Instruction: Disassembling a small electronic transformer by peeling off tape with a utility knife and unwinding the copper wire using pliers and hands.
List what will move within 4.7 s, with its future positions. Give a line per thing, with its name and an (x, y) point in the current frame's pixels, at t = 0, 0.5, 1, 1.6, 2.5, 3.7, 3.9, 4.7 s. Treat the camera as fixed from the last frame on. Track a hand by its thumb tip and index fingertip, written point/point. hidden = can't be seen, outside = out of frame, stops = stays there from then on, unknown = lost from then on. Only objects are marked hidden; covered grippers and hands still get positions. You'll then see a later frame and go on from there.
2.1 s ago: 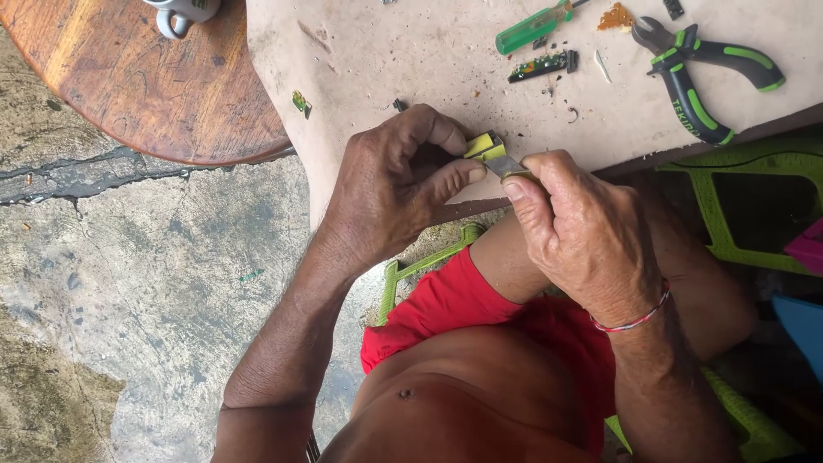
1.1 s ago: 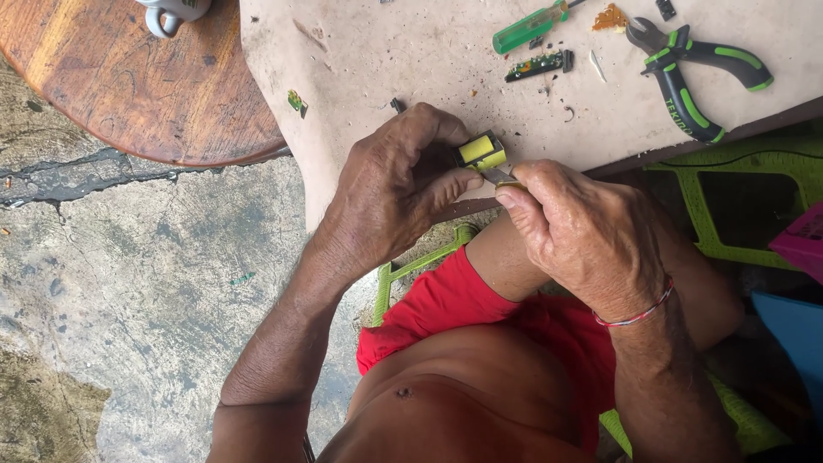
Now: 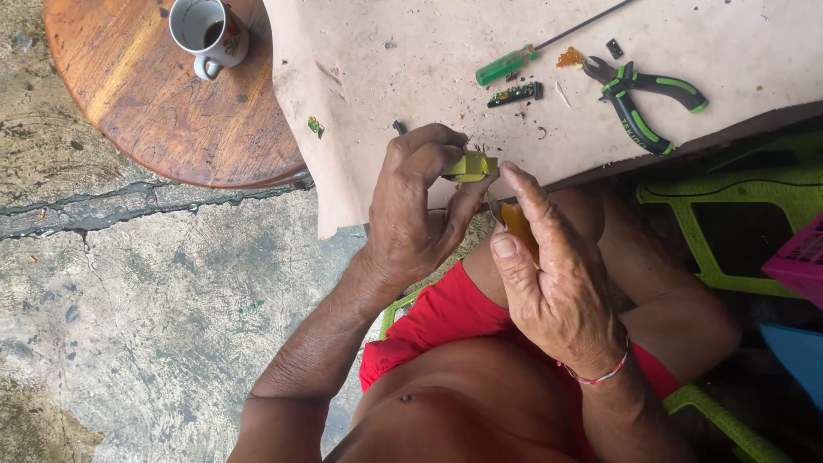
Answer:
small yellow-wrapped transformer: (473, 166) (470, 177) (472, 180) (472, 169) (474, 157) (434, 100) (449, 101) (456, 116)
yellow utility knife: (514, 224) (508, 228) (514, 225) (532, 185) (527, 172) (584, 86) (589, 92) (554, 104)
strip of yellow and dark tape: (463, 167) (464, 184) (472, 192) (489, 177) (481, 148) (501, 68) (513, 82) (478, 63)
left hand: (486, 172)/(457, 154) (471, 187)/(453, 184) (471, 186)/(454, 197) (479, 201)/(464, 180) (491, 177)/(479, 137) (443, 124)/(429, 61) (461, 119)/(447, 73) (477, 133)/(475, 90)
right hand: (501, 239)/(509, 170) (491, 239)/(497, 180) (497, 232)/(497, 176) (524, 210)/(529, 155) (521, 194)/(519, 138) (578, 114)/(594, 38) (578, 111)/(611, 23) (497, 99)/(509, 76)

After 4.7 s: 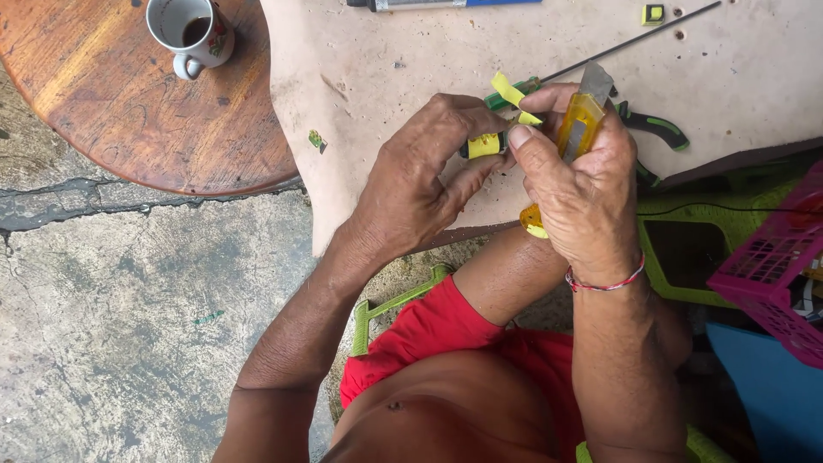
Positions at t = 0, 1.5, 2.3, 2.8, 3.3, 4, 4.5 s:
small yellow-wrapped transformer: (484, 145) (422, 117) (463, 196) (472, 208) (455, 171) (512, 160) (503, 166)
yellow utility knife: (572, 139) outside (421, 67) (198, 85) (344, 133) (572, 206) (547, 216)
strip of yellow and dark tape: (513, 98) (732, 58) (592, 78) (269, 114) (226, 104) stops
left hand: (503, 163)/(505, 121) (430, 130)/(423, 114) (483, 218)/(475, 184) (491, 223)/(483, 184) (472, 197)/(474, 149) (530, 185)/(527, 141) (515, 191)/(511, 156)
right hand: (518, 129)/(530, 108) (755, 41)/(807, 8) (585, 71)/(587, 36) (253, 108)/(265, 98) (536, 119)/(542, 146) (562, 220)/(576, 166) (522, 225)/(544, 172)

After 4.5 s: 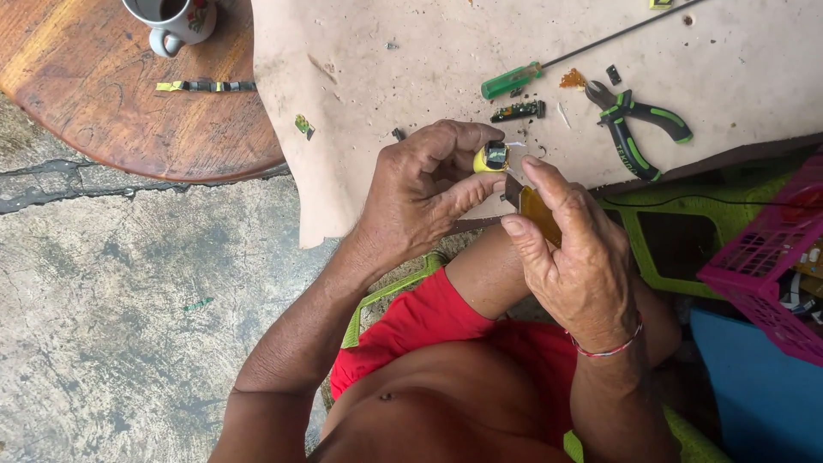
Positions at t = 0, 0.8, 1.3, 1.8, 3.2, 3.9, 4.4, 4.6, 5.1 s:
yellow utility knife: (535, 210) (527, 195) (534, 204) (543, 200) (539, 222) (513, 211) (514, 213) (514, 211) (546, 202)
left hand: (502, 184)/(498, 147) (505, 184)/(495, 157) (506, 182)/(475, 157) (473, 147)/(494, 107) (459, 156)/(478, 127) (462, 156)/(471, 158) (464, 161)/(474, 153) (467, 168)/(473, 153) (494, 196)/(477, 136)
right hand: (509, 219)/(533, 163) (528, 214)/(525, 168) (537, 216)/(527, 178) (542, 207)/(538, 183) (514, 232)/(536, 188) (499, 226)/(509, 176) (501, 230)/(511, 178) (504, 224)/(514, 177) (539, 216)/(539, 177)

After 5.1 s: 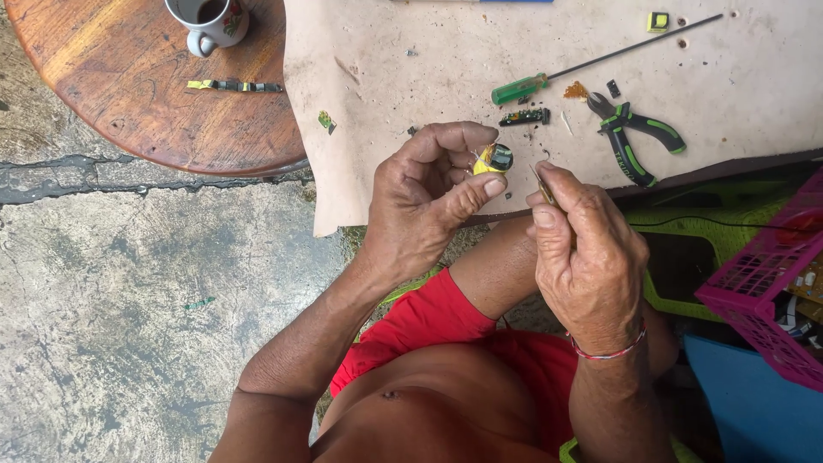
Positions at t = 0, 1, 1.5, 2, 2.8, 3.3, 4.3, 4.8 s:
small yellow-wrapped transformer: (492, 161) (436, 174) (427, 171) (420, 169) (423, 173) (423, 171) (516, 166) (506, 141)
yellow utility knife: (548, 194) (479, 179) (466, 181) (462, 179) (458, 187) (461, 187) (585, 235) (504, 362)
left hand: (500, 186)/(486, 132) (440, 187)/(447, 159) (435, 182)/(426, 165) (427, 177)/(430, 160) (429, 183)/(431, 162) (427, 181)/(432, 163) (515, 193)/(506, 151) (492, 155)/(512, 119)
right hand: (541, 207)/(542, 172) (480, 176)/(484, 180) (488, 156)/(470, 176) (487, 158)/(472, 179) (481, 160)/(462, 174) (484, 161)/(463, 172) (571, 234)/(572, 215) (505, 338)/(485, 320)

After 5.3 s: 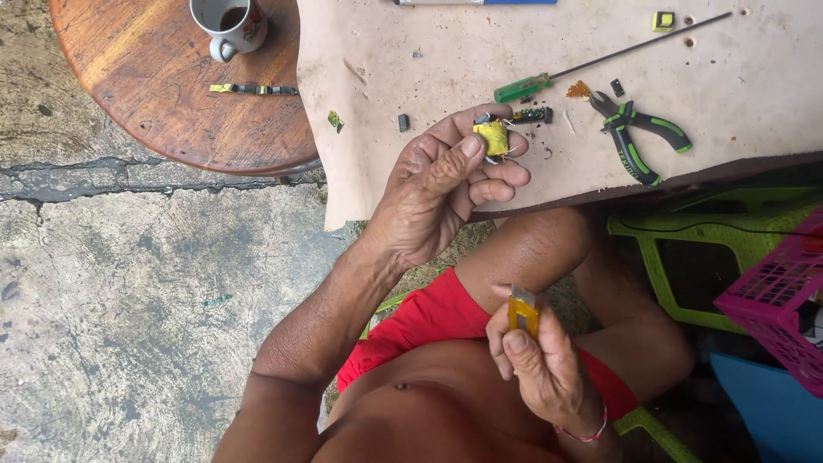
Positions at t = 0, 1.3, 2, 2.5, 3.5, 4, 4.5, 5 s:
small yellow-wrapped transformer: (491, 138) (454, 140) (463, 167) (466, 162) (487, 164) (486, 155) (491, 168) (487, 165)
yellow utility knife: (522, 318) (700, 70) stops
green and black cutting pliers: (629, 127) (629, 127) (632, 181) (551, 220) (544, 214) (694, 310) (568, 210) (563, 202)
left hand: (478, 144)/(506, 113) (461, 154)/(456, 120) (474, 174)/(452, 159) (474, 169)/(455, 151) (492, 171)/(471, 165) stops
right hand: (512, 337)/(492, 305) (626, 154)/(679, 104) (638, 220)/(641, 175) (506, 242)/(577, 218) (521, 262)/(574, 195) (646, 282)/(618, 290) (547, 249)/(609, 190) (544, 246)/(590, 191)

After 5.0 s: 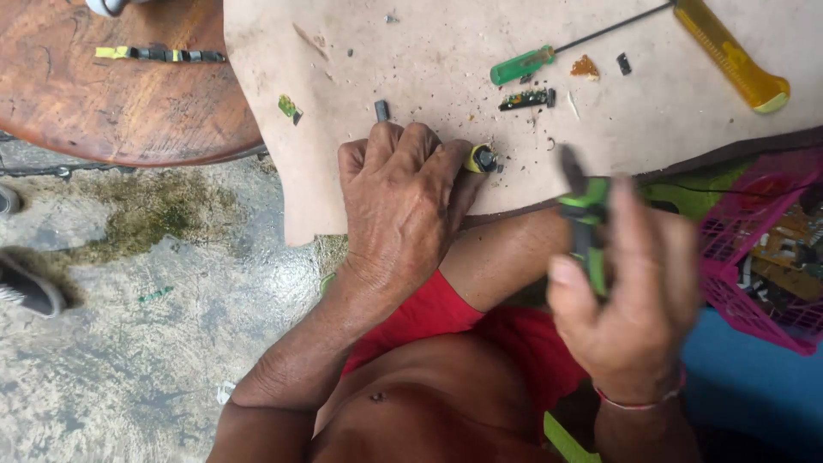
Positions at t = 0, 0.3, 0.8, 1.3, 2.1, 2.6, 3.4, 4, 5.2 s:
small yellow-wrapped transformer: (481, 158) (489, 146) (492, 148) (488, 152) (494, 154) (495, 153) (482, 153) (469, 145) (489, 159)
green and black cutting pliers: (585, 216) (742, 265) (645, 234) (570, 207) (536, 184) (532, 181) (451, 392) (525, 312) (573, 227)
left hand: (490, 165)/(465, 157) (487, 160)/(464, 155) (488, 162)/(467, 153) (487, 167)/(482, 129) (497, 171)/(484, 152) (498, 168)/(476, 163) (484, 180)/(496, 130) (474, 159)/(471, 136) (487, 181)/(487, 156)
right hand: (555, 258)/(607, 196) (587, 280)/(685, 209) (574, 273)/(651, 190) (569, 251)/(567, 194) (543, 212)/(555, 178) (541, 209)/(561, 170) (473, 398)/(437, 387) (543, 327)/(513, 300) (546, 248)/(589, 222)

